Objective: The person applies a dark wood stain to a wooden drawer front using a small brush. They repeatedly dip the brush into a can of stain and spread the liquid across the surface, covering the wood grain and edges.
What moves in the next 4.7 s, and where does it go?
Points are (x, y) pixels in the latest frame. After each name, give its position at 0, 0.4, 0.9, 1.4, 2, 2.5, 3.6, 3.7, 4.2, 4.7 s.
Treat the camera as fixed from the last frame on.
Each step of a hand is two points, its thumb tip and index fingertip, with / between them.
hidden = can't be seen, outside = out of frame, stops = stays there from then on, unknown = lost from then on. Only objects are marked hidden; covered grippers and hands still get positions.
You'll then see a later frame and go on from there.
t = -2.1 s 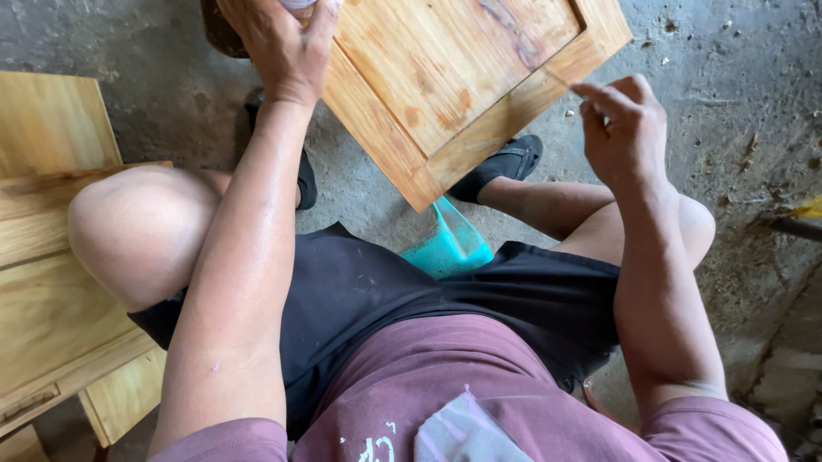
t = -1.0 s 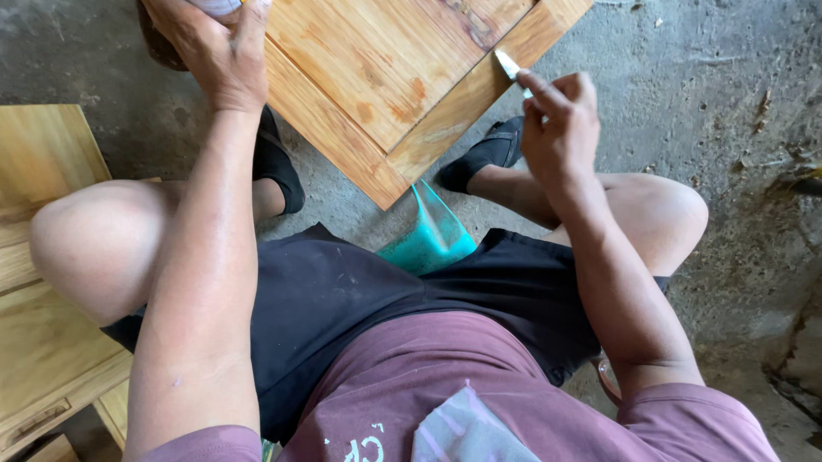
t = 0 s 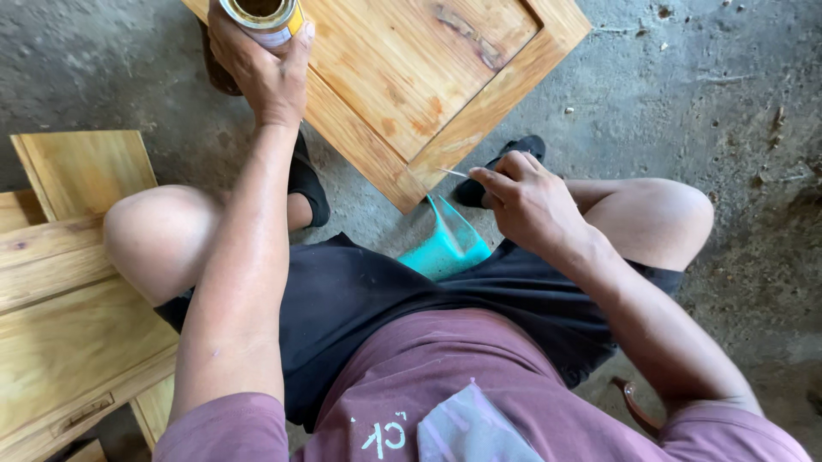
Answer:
small yellow can of wood stain: (263, 18) (353, 101) (403, 186) (402, 185) (353, 52) (355, 59) (349, 61) (346, 62) (349, 64) (274, 27)
small metal applicator knife: (462, 175) (493, 136) (468, 185) (455, 164) (510, 19) (508, 6) (510, 12) outside (470, 17) (400, 12)
left hand: (312, 30)/outside (377, 132)/(329, 68) (404, 201)/(388, 155) (409, 200)/(383, 149) (376, 86)/(324, 17) (378, 95)/(328, 24) (374, 96)/(320, 26) (374, 96)/(320, 27) (371, 97)/(316, 23) (322, 60)/outside
right hand: (497, 188)/(481, 166) (518, 155)/(507, 138) (514, 192)/(493, 176) (490, 166)/(488, 165) (537, 54)/(527, 33) (536, 41)/(522, 21) (522, 26)/(515, 10) (530, 14)/outside (502, 31)/(493, 17) (417, 33)/(417, 20)

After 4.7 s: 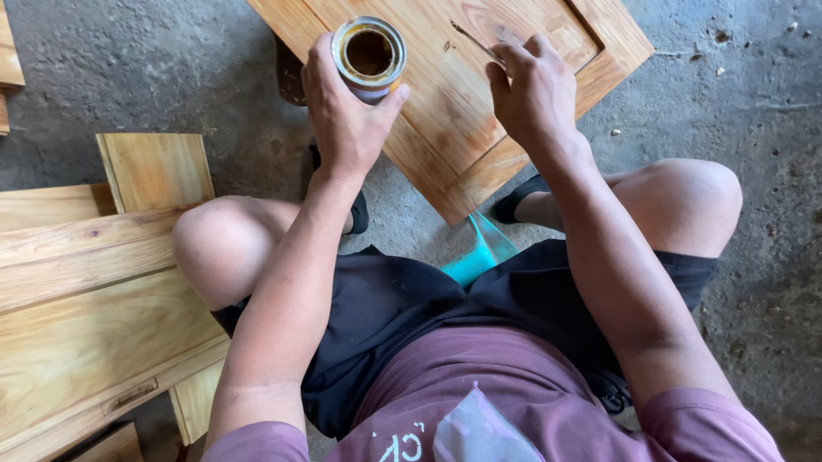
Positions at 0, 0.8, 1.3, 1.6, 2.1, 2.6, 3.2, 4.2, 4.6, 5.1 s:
small yellow can of wood stain: (369, 59) (399, 86) (374, 54) outside outside outside outside outside outside outside
small metal applicator knife: (479, 45) outside outside outside outside outside (401, 17) (410, 54) (421, 44) (345, 31)
left hand: (406, 88)/(340, 31) (413, 116)/(364, 54) (396, 83)/(330, 20) (320, 11)/outside (336, 12)/outside (306, 6)/outside outside outside outside outside
right hand: (493, 65)/(494, 52) outside (535, 18)/outside outside outside outside (426, 32)/(408, 17) (442, 49)/(424, 38) (439, 71)/(419, 59) (377, 24)/(359, 24)

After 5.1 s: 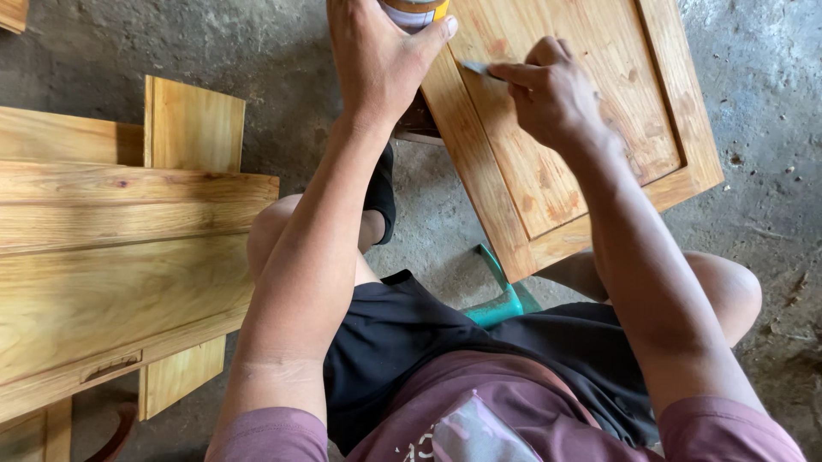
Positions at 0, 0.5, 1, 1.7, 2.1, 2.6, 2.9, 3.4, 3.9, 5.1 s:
small yellow can of wood stain: (415, 12) (409, 10) (449, 36) (534, 162) (531, 163) (570, 142) stops
small metal applicator knife: (482, 71) (499, 54) (559, 147) (612, 174) (599, 184) (618, 192) (656, 198) (697, 205) (702, 152) (712, 180)
framed wooden drawer front panel: (565, 83) (565, 83) (565, 83) (565, 83) (565, 83) (617, 94) (628, 96) (607, 56) (668, 55) (583, 75)
left hand: (452, 22)/outside (444, 20)/outside (468, 64)/(428, 2) (522, 187)/(514, 121) (504, 191)/(468, 150) (523, 220)/(507, 200) (524, 223)/(507, 206) (567, 203)/(554, 186) (580, 208)/(560, 199) (549, 200)/(528, 185)
right hand: (516, 76)/(499, 70) (523, 86)/(505, 81) (586, 159)/(575, 152) (629, 191)/(624, 181) (619, 211)/(614, 195) (630, 209)/(632, 203) (739, 197)/(744, 188) (680, 222)/(691, 210) (684, 170)/(698, 155) (706, 194)/(713, 180)

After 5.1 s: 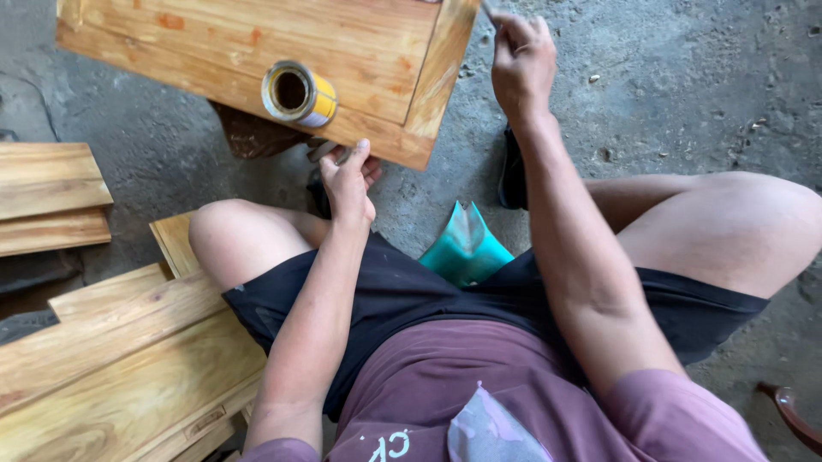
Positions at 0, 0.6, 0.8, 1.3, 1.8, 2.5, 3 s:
small metal applicator knife: (489, 14) (408, 151) (421, 144) (402, 155) (399, 139) (438, 145) (436, 159)
framed wooden drawer front panel: (270, 45) (347, 65) (355, 68) (354, 75) (356, 77) (347, 72) (347, 74)
right hand: (498, 30)/(492, 13) (439, 165)/(419, 154) (448, 162)/(426, 149) (433, 171)/(415, 161) (425, 161)/(408, 151) (455, 165)/(443, 153) (456, 171)/(447, 155)

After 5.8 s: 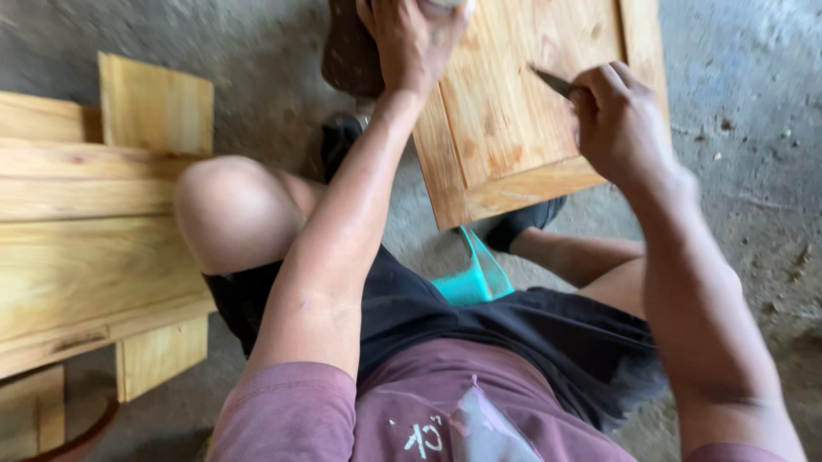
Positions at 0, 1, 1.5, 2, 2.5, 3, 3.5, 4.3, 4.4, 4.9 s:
small yellow can of wood stain: (443, 4) outside outside outside outside (528, 91) (535, 129) (736, 129) (733, 127) (748, 108)
small metal applicator knife: (555, 82) (523, 22) outside outside outside (572, 76) (554, 89) outside outside outside
framed wooden drawer front panel: (533, 77) (533, 77) (533, 77) (533, 77) (533, 77) (533, 77) (533, 77) (412, 40) (365, 36) (438, 41)
left hand: (475, 19)/outside (443, 21)/outside outside outside outside (535, 130)/(512, 57) (452, 160)/(408, 150) (319, 70)/(306, 53) (327, 27)/(302, 19) (485, 182)/(478, 125)
right hand: (568, 87)/(565, 87) (538, 49)/(531, 21) outside outside outside (572, 88)/(566, 78) (510, 134)/(561, 97) (750, 109)/(780, 109) (749, 108)/(780, 107) (758, 92)/(811, 81)

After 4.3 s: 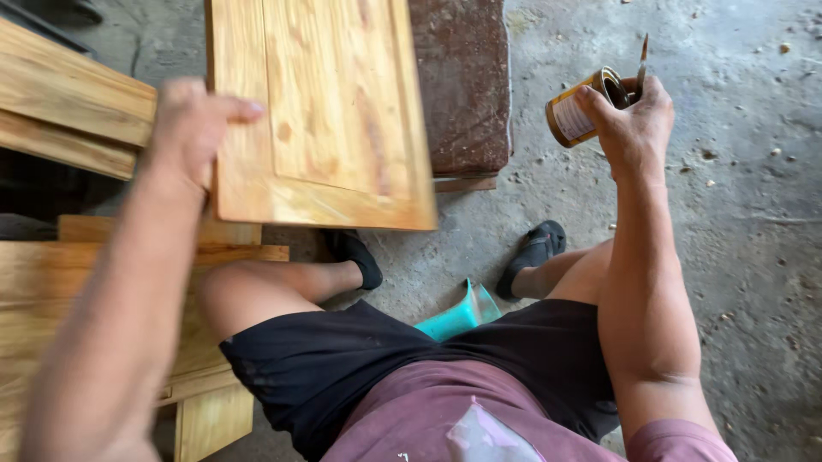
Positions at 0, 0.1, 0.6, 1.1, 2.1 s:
small yellow can of wood stain: (584, 109) (580, 108) (581, 91) (454, 169) (382, 204)
small metal applicator knife: (641, 67) (637, 62) (648, 43) (551, 105) (390, 209)
framed wooden drawer front panel: (321, 90) (287, 90) (361, 95) (372, 114) (372, 114)
left hand: (258, 112)/(255, 107) (252, 84)/(243, 84) (417, 187)/(398, 145) (449, 220)/(412, 163) (390, 221)/(359, 183)
right hand: (582, 92)/(612, 89) (579, 91)/(610, 87) (579, 79)/(617, 65) (443, 174)/(475, 138) (409, 212)/(398, 202)

